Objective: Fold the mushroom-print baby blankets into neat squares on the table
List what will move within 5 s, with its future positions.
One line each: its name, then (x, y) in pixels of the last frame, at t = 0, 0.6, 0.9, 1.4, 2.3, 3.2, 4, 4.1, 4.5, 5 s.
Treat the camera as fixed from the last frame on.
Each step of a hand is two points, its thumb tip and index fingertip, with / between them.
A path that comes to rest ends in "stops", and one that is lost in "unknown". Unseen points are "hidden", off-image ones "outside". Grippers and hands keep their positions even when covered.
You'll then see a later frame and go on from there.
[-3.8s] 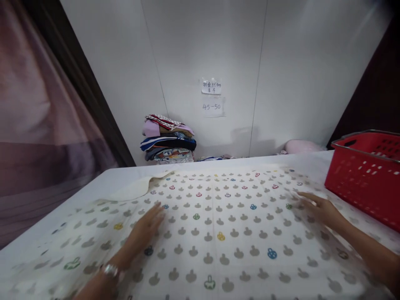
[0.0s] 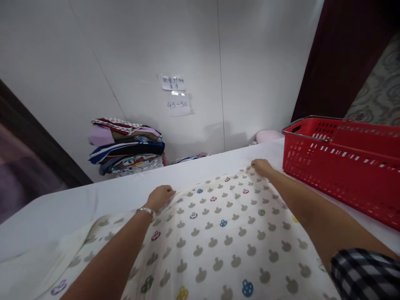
cream mushroom-print baby blanket: (181, 240) (182, 239) (182, 238) (186, 247) outside outside outside outside outside outside
left hand: (174, 191)/(172, 195) (175, 190)/(174, 192) (175, 187)/(173, 190) (115, 215)/(119, 208) (228, 293)/(230, 279) (216, 279)/(212, 260) outside outside outside outside
right hand: (255, 166)/(252, 168) (250, 168)/(248, 169) (250, 166)/(250, 167) (265, 159)/(262, 160) outside/(227, 287) (240, 275)/(229, 242) (263, 289)/(256, 248) (260, 298)/(253, 249) outside/(235, 277) outside/(241, 287)

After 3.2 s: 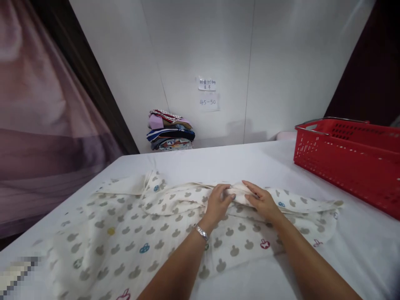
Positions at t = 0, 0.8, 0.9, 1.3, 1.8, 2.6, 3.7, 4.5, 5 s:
cream mushroom-print baby blanket: (172, 225) (179, 223) (179, 225) (180, 223) (180, 223) (179, 223) (229, 213) (230, 199) (231, 203)
left hand: (233, 195)/(231, 187) (246, 208)/(253, 208) (245, 205)/(252, 206) (240, 200)/(243, 204) (244, 200)/(244, 202) (244, 198)/(242, 202) (250, 164)/(247, 168) (242, 136)/(238, 141) (261, 141)/(254, 147)
right hand: (246, 196)/(241, 183) (257, 192)/(256, 174) (255, 194)/(255, 175) (249, 205)/(244, 183) (252, 203)/(247, 183) (254, 198)/(246, 195) (299, 199)/(293, 185) (338, 199)/(338, 201) (301, 179)/(295, 173)

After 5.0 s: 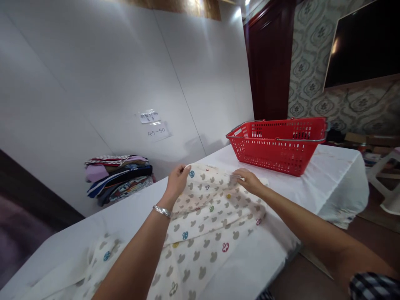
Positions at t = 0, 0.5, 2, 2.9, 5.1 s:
cream mushroom-print baby blanket: (184, 232) (183, 234) (181, 243) (124, 297) (170, 288)
left hand: (191, 167)/(190, 172) (189, 170)/(190, 175) (188, 180)/(188, 182) (216, 217)/(215, 211) (135, 278)/(143, 273)
right hand: (236, 179)/(231, 176) (232, 175)/(234, 177) (249, 189)/(248, 190) (222, 212)/(220, 212) unknown

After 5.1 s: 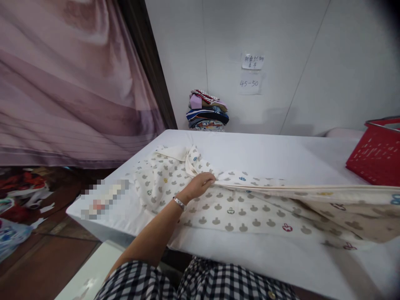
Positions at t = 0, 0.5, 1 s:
cream mushroom-print baby blanket: (231, 204) (233, 203) (221, 196)
left hand: (214, 181)/(217, 182) (214, 181)/(216, 182) (246, 176)/(247, 180)

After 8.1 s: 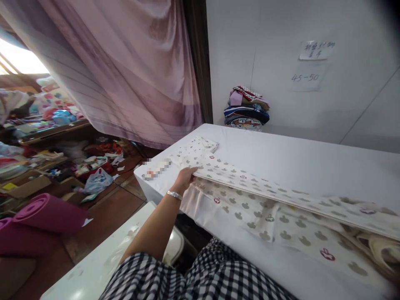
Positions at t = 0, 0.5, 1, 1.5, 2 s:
cream mushroom-print baby blanket: (256, 200) (257, 196) (261, 199) (260, 193) (246, 184)
left hand: (197, 169)/(195, 173) (194, 177)/(189, 174) (229, 201)/(231, 196) (232, 197)/(236, 195) (254, 199)/(262, 196)

